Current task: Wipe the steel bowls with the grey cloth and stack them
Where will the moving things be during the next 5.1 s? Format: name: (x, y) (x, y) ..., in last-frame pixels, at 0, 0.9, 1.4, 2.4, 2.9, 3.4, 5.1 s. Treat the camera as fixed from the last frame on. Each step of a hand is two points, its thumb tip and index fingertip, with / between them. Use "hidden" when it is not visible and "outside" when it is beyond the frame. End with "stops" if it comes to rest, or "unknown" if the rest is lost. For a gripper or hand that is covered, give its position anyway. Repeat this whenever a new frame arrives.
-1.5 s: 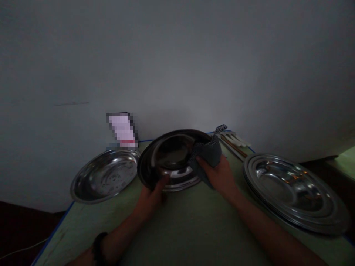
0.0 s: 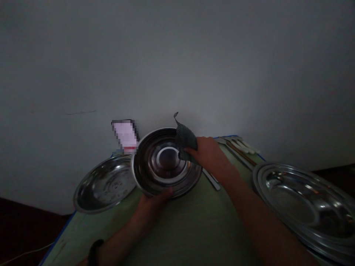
small steel bowl: (166, 163) (166, 163) (185, 173) (187, 180) (166, 163) (186, 185) (178, 172)
grey cloth: (185, 140) (187, 142) (191, 141) (189, 143) (183, 142) (182, 147) (167, 179)
left hand: (174, 187)/(170, 172) (176, 194)/(174, 179) (175, 195)/(178, 186) (173, 198)/(173, 179) (166, 186)/(165, 171) (167, 193)/(172, 187) (153, 177)/(163, 167)
right hand: (187, 149)/(193, 148) (185, 149)/(193, 147) (195, 145)/(194, 140) (195, 148)/(196, 146) (188, 147)/(193, 140) (183, 144)/(185, 141) (169, 190)/(163, 189)

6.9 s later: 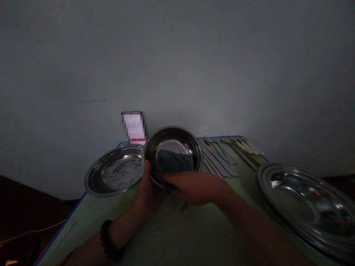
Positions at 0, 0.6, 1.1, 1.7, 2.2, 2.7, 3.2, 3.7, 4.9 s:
small steel bowl: (173, 157) (170, 158) (177, 159) (178, 135) (161, 142) (156, 160) (166, 150) (175, 124) (175, 149)
grey cloth: (174, 164) (193, 150) (170, 163) (222, 104) (206, 93) (190, 130) (208, 140) (219, 128) (212, 142)
left hand: (150, 158)/(163, 155) (152, 160)/(164, 158) (148, 156)/(164, 154) (134, 101)/(139, 113) (158, 113)/(155, 135) (180, 116)/(160, 144) (151, 112)/(143, 132) (136, 99)/(144, 111) (165, 116)/(154, 139)
right hand: (173, 191)/(156, 177) (183, 171)/(179, 160) (160, 206)/(147, 173) (222, 101)/(208, 110) (209, 114)/(204, 102) (182, 126)/(193, 106) (195, 115)/(186, 119) (212, 113)/(203, 117) (204, 113)/(200, 127)

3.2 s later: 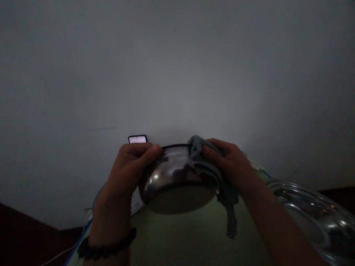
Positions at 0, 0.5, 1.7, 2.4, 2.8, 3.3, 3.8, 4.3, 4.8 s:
small steel bowl: (177, 180) (181, 150) (183, 176) (188, 181) (181, 198) (175, 146) (188, 182) (189, 161) (185, 158)
grey cloth: (211, 168) (220, 152) (215, 167) (218, 169) (200, 177) (219, 156) (200, 163) (222, 148) (219, 147)
left hand: (164, 147)/(157, 163) (148, 132)/(155, 140) (174, 148)/(165, 168) (175, 145)/(172, 164) (189, 160)/(179, 181) (133, 132)/(135, 156) (185, 153)/(174, 171) (167, 138)/(169, 154) (160, 135)/(163, 147)
right hand: (199, 148)/(192, 149) (212, 139)/(205, 142) (206, 143)/(203, 153) (203, 147)/(206, 161) (187, 160)/(192, 175) (214, 135)/(203, 136) (195, 154)/(196, 163) (213, 139)/(208, 146) (212, 137)/(206, 140)

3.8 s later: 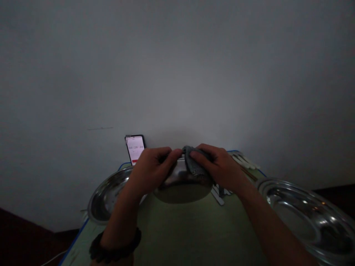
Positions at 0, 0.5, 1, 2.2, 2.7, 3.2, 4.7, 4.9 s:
small steel bowl: (183, 181) (185, 160) (181, 157) (179, 176) (176, 151) (180, 178) (178, 167) (180, 187)
grey cloth: (195, 162) (217, 146) (215, 146) (207, 158) (208, 156) (205, 154) (209, 153) (198, 165)
left hand: (181, 152)/(170, 170) (163, 137)/(165, 153) (155, 134)/(159, 146) (166, 144)/(166, 157) (147, 135)/(150, 147) (167, 141)/(167, 154) (165, 145)/(165, 153) (176, 150)/(174, 162)
right hand: (190, 153)/(192, 161) (208, 138)/(203, 145) (208, 136)/(201, 139) (198, 146)/(192, 151) (206, 143)/(199, 150) (199, 145)/(193, 151) (198, 142)/(191, 152) (190, 149)/(190, 163)

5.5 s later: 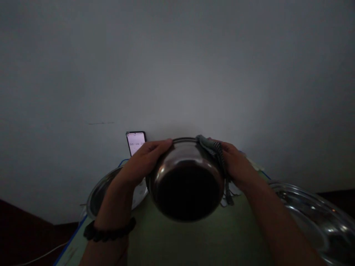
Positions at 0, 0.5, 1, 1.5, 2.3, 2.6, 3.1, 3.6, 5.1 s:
small steel bowl: (186, 180) (179, 148) (180, 157) (171, 157) (165, 167) (166, 175) (170, 138) (193, 161) (177, 132)
grey cloth: (216, 155) (213, 153) (218, 151) (187, 148) (173, 161) (179, 160) (183, 152) (201, 142) (190, 150)
left hand: (172, 142)/(173, 156) (151, 130)/(155, 138) (155, 128)/(158, 142) (161, 128)/(163, 142) (170, 136)/(173, 149) (173, 139)/(174, 154) (143, 133)/(153, 127) (197, 143)/(200, 156) (152, 139)/(162, 128)
right hand: (203, 143)/(196, 150) (209, 139)/(201, 142) (209, 139)/(202, 142) (196, 150)/(188, 135) (178, 164)/(176, 139) (183, 160)/(178, 143) (185, 160)/(194, 136) (206, 148)/(202, 123) (189, 163)/(192, 144)

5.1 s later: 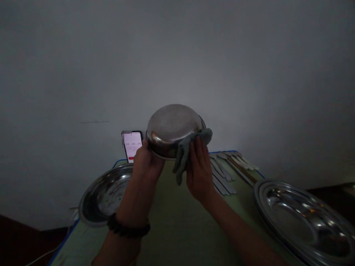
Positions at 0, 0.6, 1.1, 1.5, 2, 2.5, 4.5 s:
small steel bowl: (175, 132) (185, 161) (186, 156) (188, 150) (183, 153) (178, 139) (178, 142)
grey cloth: (189, 150) (199, 144) (197, 145) (185, 151) (191, 152) (197, 148) (194, 143)
left hand: (150, 139)/(159, 129) (172, 134)/(174, 150) unknown
right hand: (187, 164)/(191, 144) (205, 144)/(202, 129) (191, 154)/(197, 130) (179, 164)/(178, 140) (191, 157)/(190, 135) (197, 158)/(210, 137) (196, 153)/(194, 129)

